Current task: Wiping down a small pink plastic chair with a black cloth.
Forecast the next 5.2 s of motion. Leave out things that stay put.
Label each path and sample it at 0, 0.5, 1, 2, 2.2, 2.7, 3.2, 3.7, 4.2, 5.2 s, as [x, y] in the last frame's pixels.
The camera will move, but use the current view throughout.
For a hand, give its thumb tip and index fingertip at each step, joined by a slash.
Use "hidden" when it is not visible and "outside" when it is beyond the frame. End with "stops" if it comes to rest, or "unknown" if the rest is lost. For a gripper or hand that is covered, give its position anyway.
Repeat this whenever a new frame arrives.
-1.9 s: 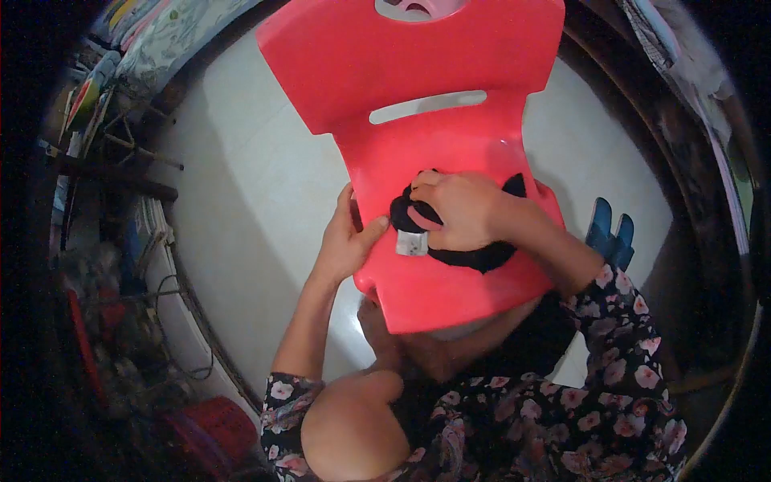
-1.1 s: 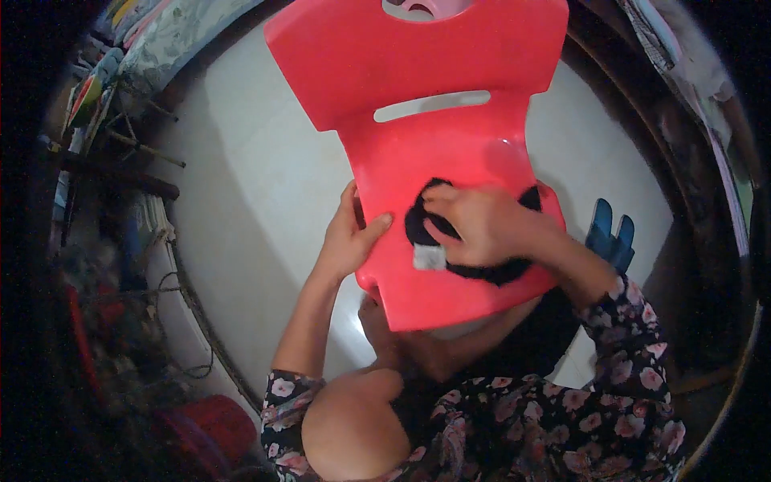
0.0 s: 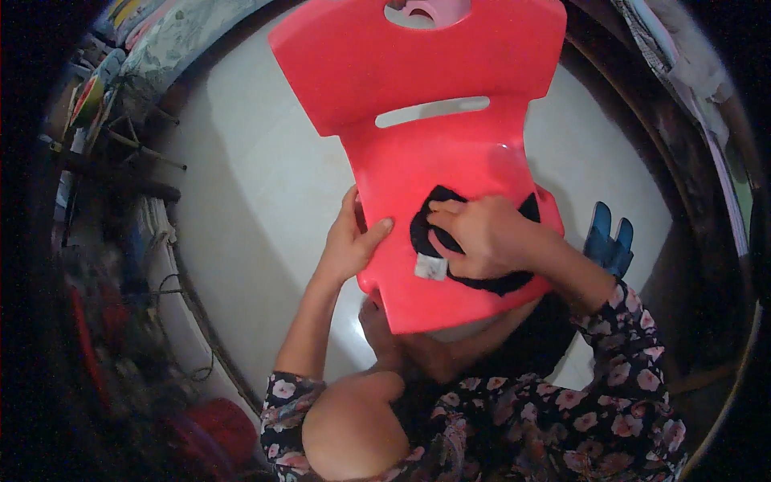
small pink plastic chair: [440, 158] [435, 162] [431, 157] [428, 172] [425, 175] [424, 175] [421, 172] [404, 167] [406, 164] [412, 178]
black cloth with white tag: [470, 247] [470, 249] [392, 188] [483, 292] [512, 257] [510, 224] [511, 264] [510, 229] [448, 308] [534, 280]
left hand: [389, 220]/[363, 184] [384, 224]/[362, 189] [368, 219]/[353, 182] [376, 237]/[355, 192] [379, 247]/[356, 194] [375, 242]/[352, 194] [376, 243]/[353, 195] [359, 241]/[338, 198] [359, 236]/[342, 197] [315, 249]/[343, 233]
right hand: [448, 253]/[439, 218] [450, 241]/[441, 216] [359, 182]/[366, 165] [450, 326]/[444, 308] [484, 265]/[487, 252] [483, 208]/[501, 196] [489, 257]/[496, 245] [489, 210]/[497, 202] [420, 324]/[428, 307] [523, 259]/[512, 235]

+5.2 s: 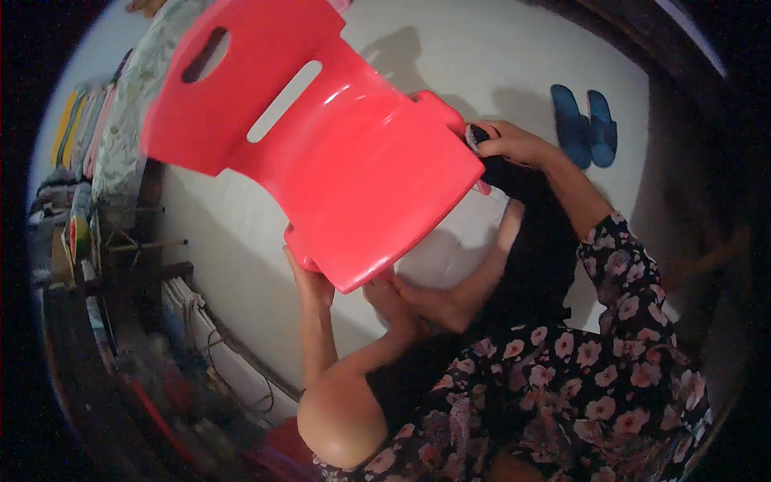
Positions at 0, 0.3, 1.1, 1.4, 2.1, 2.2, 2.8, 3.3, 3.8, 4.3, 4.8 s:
small pink plastic chair: [323, 139] [308, 127] [277, 137] [266, 141] [262, 131] [255, 148] [261, 132] [254, 144] [250, 140] [248, 149] [257, 135]
black cloth with white tag: [504, 171] [494, 158] [468, 125] [381, 111] [282, 183] [344, 116] [245, 219] [371, 95] [238, 225] [333, 131] [271, 199]
left hand: [277, 241]/[303, 217] [242, 235]/[276, 210] [248, 227]/[235, 210] [266, 226]/[230, 213] [273, 213]/[234, 203] [267, 231]/[229, 216] [276, 230]/[251, 214] [269, 231]/[229, 214] [274, 220]/[237, 205] [262, 237]/[223, 218] [265, 223]/[231, 213]
right hand: [476, 154]/[458, 138] [458, 136]/[449, 130] [431, 100]/[423, 87] [365, 77]/[343, 39] [259, 191]/[252, 176] [300, 100]/[302, 86] [223, 261]/[215, 245] [315, 76]/[331, 57] [237, 252]/[222, 236] [288, 129]/[286, 111] [250, 212]/[245, 194]

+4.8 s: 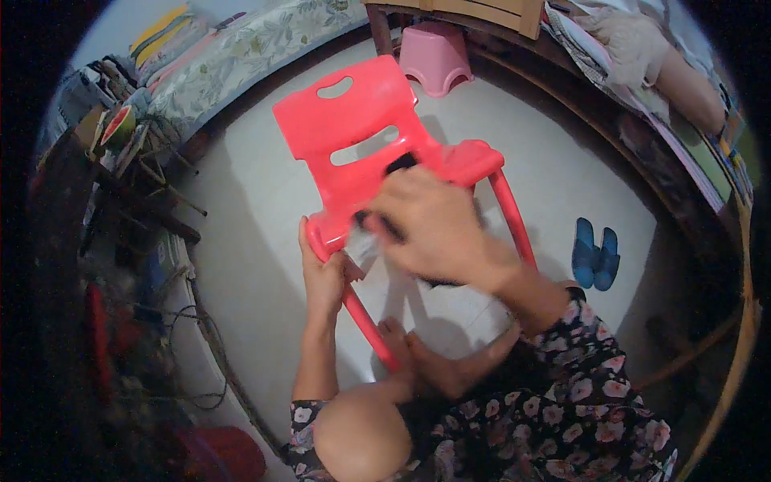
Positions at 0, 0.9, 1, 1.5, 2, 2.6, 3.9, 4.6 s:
black cloth with white tag: [410, 223] [411, 220] [434, 211] [375, 222] [506, 175] [551, 150] [368, 207] [332, 220]
left hand: [348, 244]/[310, 219] [334, 251]/[306, 222] [345, 248]/[311, 219] [326, 238]/[292, 218] [338, 249]/[308, 214] [335, 247]/[304, 216] [339, 262]/[312, 232] [343, 248]/[334, 229]
right hand: [385, 223]/[388, 208] [374, 230]/[374, 216] [405, 212]/[404, 201] [332, 258]/[326, 234] [483, 146]/[495, 143] [572, 110]/[550, 86] [349, 236]/[340, 196] [305, 256]/[288, 223]

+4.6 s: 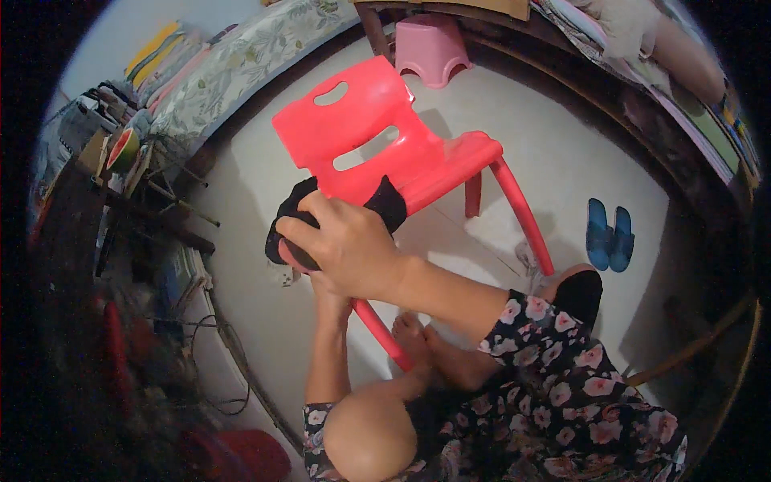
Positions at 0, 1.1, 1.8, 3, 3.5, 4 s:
small pink plastic chair: [379, 170] [392, 159] [383, 167] [393, 157] [376, 168] [378, 172]
black cloth with white tag: [328, 222] [369, 199] [324, 219] [366, 202] [400, 181] [405, 185]
left hand: [345, 247]/[336, 229] [340, 261]/[323, 232] [339, 255]/[317, 229] [340, 263]/[325, 239] [348, 257]/[315, 224] [354, 258]/[321, 224]
right hand: [305, 258]/[285, 228] [350, 225]/[329, 187] [302, 245]/[283, 215] [345, 220]/[329, 179] [379, 194]/[362, 150] [398, 187]/[378, 146]

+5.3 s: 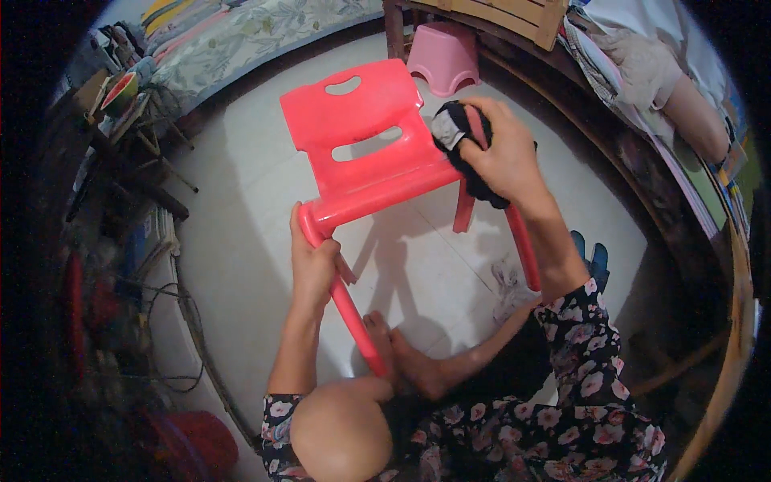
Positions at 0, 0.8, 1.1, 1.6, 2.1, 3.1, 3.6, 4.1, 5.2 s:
small pink plastic chair: [375, 169] [374, 169] [366, 171] [363, 176] [382, 161] [387, 161] [378, 171] [386, 157] [364, 170]
black cloth with white tag: [472, 157] [476, 153] [413, 167] [419, 180] [354, 192] [340, 205] [449, 164] [338, 191] [450, 158]
left hand: [331, 246]/[300, 201] [328, 248]/[294, 205] [329, 245]/[300, 204] [329, 249]/[299, 207] [333, 240]/[310, 204] [343, 238]/[340, 220] [334, 252]/[300, 208] [341, 238]/[326, 211] [316, 252]/[313, 230]
right hand: [461, 137]/[464, 100] [462, 142]/[463, 117] [391, 163]/[385, 127] [402, 163]/[400, 143] [328, 195]/[323, 174] [312, 208]/[306, 188] [437, 146]/[434, 120] [303, 216]/[296, 174] [440, 150]/[442, 106]

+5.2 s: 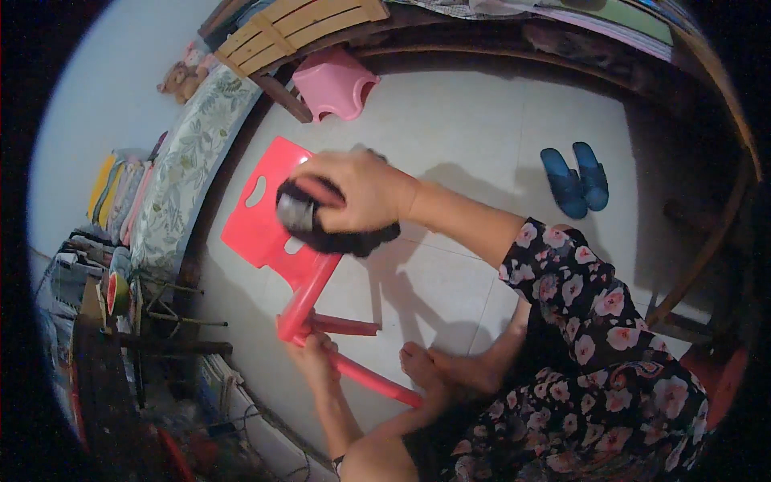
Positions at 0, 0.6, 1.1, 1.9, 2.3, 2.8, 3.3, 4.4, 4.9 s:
small pink plastic chair: [310, 247] [312, 250] [327, 231] [318, 247] [321, 232] [318, 244] stops
black cloth with white tag: [335, 214] [335, 212] [276, 313] [342, 211] [295, 311] [366, 180] [311, 289] [329, 254] [314, 248]
left hand: [313, 331]/[303, 315] [316, 330]/[301, 315] [311, 316]/[316, 317] [332, 321]/[292, 303] [328, 312]/[311, 299] [334, 321]/[294, 302] stops
right hand: [322, 215]/[298, 180] [322, 207]/[304, 175] [262, 331]/[247, 310] [319, 199]/[312, 169] [283, 307]/[259, 280] [358, 172]/[331, 138] [298, 285]/[269, 255] [325, 248]/[293, 213] [319, 252]/[279, 227]

